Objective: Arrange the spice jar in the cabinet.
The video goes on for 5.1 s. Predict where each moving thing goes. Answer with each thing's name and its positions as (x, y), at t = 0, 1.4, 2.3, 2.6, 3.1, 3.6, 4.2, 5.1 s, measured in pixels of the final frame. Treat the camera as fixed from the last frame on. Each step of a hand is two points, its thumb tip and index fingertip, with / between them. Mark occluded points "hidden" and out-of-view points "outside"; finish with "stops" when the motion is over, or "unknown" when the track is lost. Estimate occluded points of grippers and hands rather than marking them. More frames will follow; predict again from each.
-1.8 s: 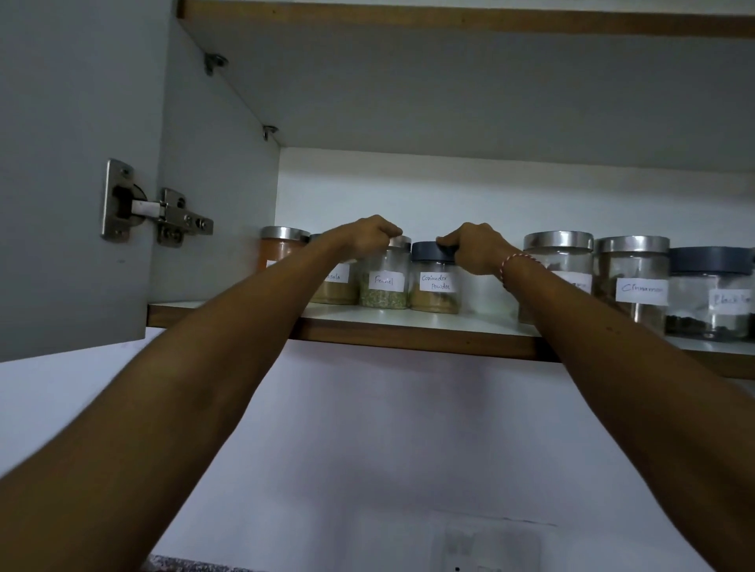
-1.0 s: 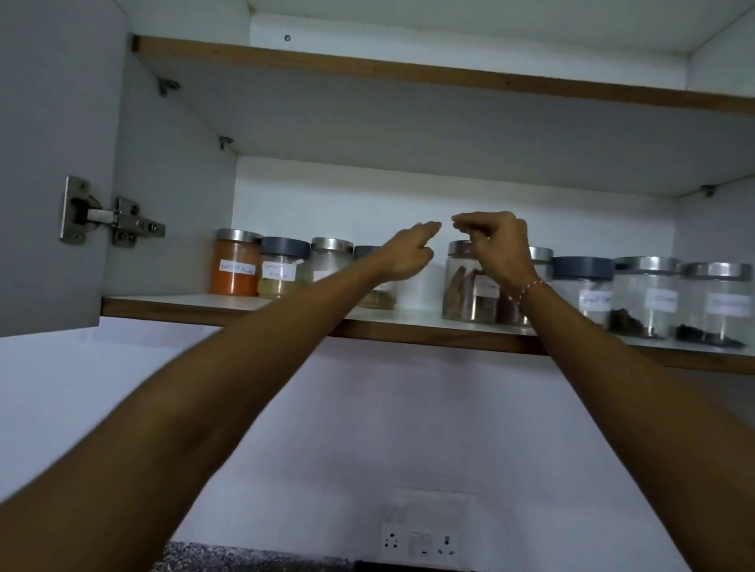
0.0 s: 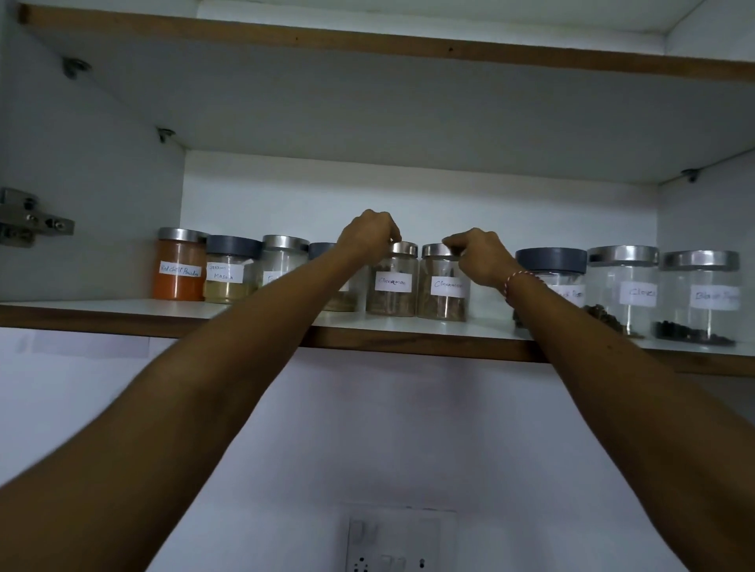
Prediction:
black pepper jar with grey lid: (552, 283) (552, 283) (498, 290) (486, 290) (485, 290) (483, 282) stops
cloves jar with steel lid: (622, 291) (622, 291) (569, 291) (545, 291) (537, 291) (543, 286) stops
black pepper jar with steel lid: (698, 297) (698, 297) (698, 297) (698, 297) (698, 297) (698, 297) (653, 298) (585, 294)
left hand: (384, 245)/(396, 235) (544, 244)/(551, 225) (499, 258)/(503, 252) (485, 257)/(489, 253) (482, 257)/(485, 255) (640, 240)/(648, 224) (626, 273)/(628, 248) (660, 353)/(614, 296)
right hand: (466, 258)/(450, 255) (621, 247)/(604, 220) (600, 259)/(577, 251) (574, 260)/(557, 258) (560, 278)/(537, 247) (725, 223)/(705, 200) (671, 268)/(664, 248) (607, 278)/(591, 259)

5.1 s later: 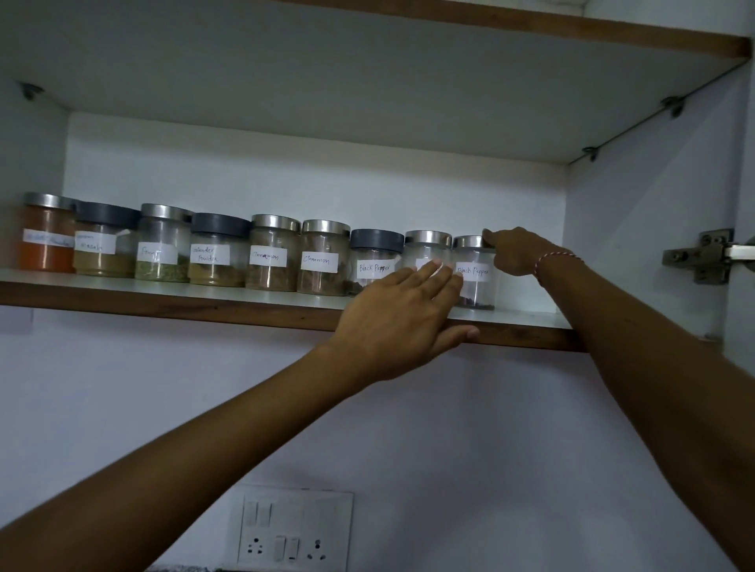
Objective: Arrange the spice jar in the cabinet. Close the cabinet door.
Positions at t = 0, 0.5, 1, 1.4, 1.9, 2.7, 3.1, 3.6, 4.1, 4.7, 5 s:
wooden cabinet door with white inside: outside outside outside outside hidden hidden hidden outside outside (535, 16) (535, 16)
left hand: (475, 324)/(459, 267) (473, 324)/(452, 287) (517, 426)/(526, 339) outside unknown
right hand: (496, 256)/(488, 238) (501, 253)/(494, 216) (548, 362)/(558, 290) outside unknown

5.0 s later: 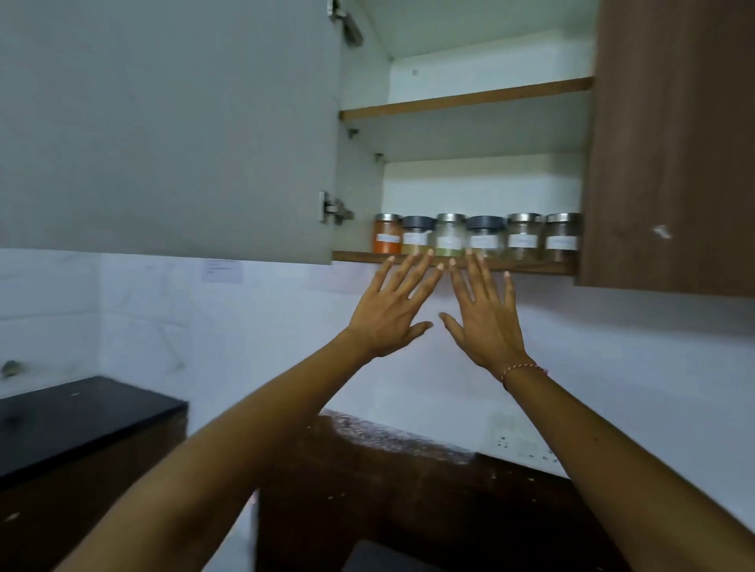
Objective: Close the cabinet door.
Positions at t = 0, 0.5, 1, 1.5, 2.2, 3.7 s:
wooden cabinet door with white inside: (168, 127) (168, 127) outside (223, 3) (431, 69) (436, 133)
left hand: (433, 319)/(436, 263) (80, 233)/outside (22, 256)/outside (248, 326)/(229, 196) (536, 339)/(521, 235) (557, 328)/(544, 256)
right hand: (441, 310)/(456, 260) (63, 272)/(82, 182) (3, 250)/outside (189, 237)/(186, 180) (512, 292)/(525, 224) (522, 306)/(555, 245)

